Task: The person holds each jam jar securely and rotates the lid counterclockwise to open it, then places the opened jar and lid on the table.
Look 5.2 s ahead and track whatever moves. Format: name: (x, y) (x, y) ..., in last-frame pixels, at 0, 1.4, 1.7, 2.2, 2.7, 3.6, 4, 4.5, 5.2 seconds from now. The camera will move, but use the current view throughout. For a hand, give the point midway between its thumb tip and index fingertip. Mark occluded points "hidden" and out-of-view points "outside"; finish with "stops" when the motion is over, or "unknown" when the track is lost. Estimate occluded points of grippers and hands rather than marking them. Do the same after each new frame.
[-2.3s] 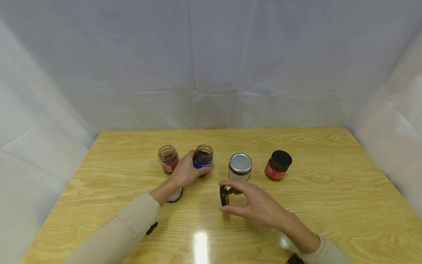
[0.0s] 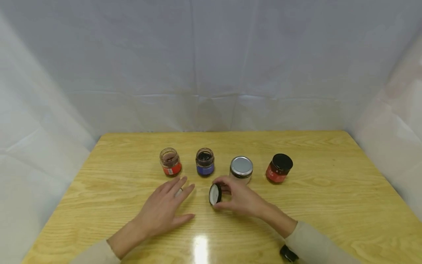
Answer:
left hand: (189, 198) (183, 202) (184, 203) (183, 203) (188, 200) (209, 190) (222, 184) (232, 174) (238, 166)
right hand: (208, 193) (204, 196) (204, 196) (204, 196) (207, 192) (231, 181) (244, 174) (255, 172) (258, 173)

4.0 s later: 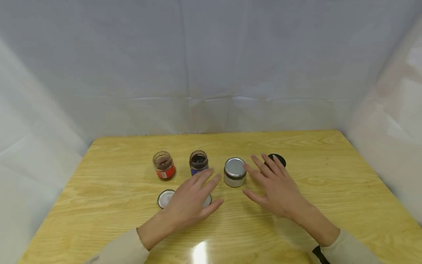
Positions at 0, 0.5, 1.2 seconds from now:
left hand: (216, 186) (226, 175) (232, 168)
right hand: (238, 175) (249, 173) (252, 174)

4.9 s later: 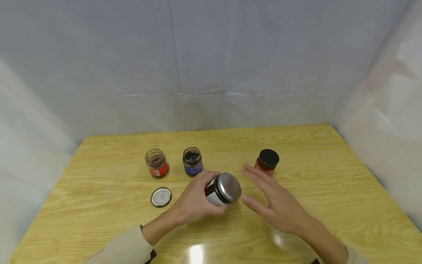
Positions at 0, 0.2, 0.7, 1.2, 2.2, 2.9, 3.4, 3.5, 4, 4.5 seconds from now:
dark jam jar with white label: (218, 191) (218, 195) (216, 203) (212, 207) (213, 208) (212, 213) (214, 213) (213, 213) stops
silver metal lid: (229, 188) (230, 192) (229, 199) (227, 204) (227, 206) (226, 211) stops
left hand: (220, 189) (220, 194) (216, 201) (215, 207) (215, 208) (215, 215) (216, 214) (216, 215) (214, 219) (213, 218)
right hand: (236, 183) (227, 186) (217, 195) (215, 202) (217, 199) (216, 209) (218, 202) (218, 204) (216, 213) (218, 206)

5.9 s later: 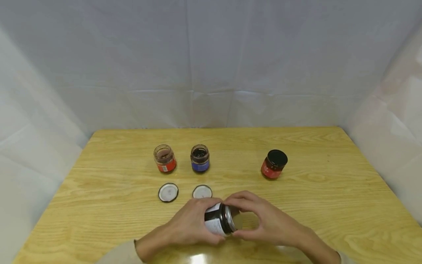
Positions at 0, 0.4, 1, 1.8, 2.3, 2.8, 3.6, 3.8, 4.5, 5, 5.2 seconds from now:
right hand: (221, 215) (223, 202) (223, 215) (222, 210) (222, 218) (222, 209) (222, 216) (224, 219) (224, 216) (226, 214) (225, 209)

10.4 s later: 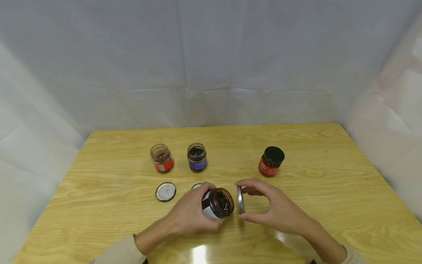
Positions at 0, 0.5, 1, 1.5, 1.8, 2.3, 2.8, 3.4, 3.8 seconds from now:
dark jam jar with white label: (217, 204) (218, 188) (225, 179) (229, 173) (231, 169) (233, 163) stops
silver metal lid: (240, 200) (246, 193) (247, 193) (248, 193) (248, 195) (248, 195) stops
left hand: (215, 203) (215, 187) (222, 178) (225, 172) (227, 167) (227, 161) (229, 160) stops
right hand: (232, 198) (237, 190) (239, 190) (240, 190) (240, 191) (240, 192) (241, 191) stops

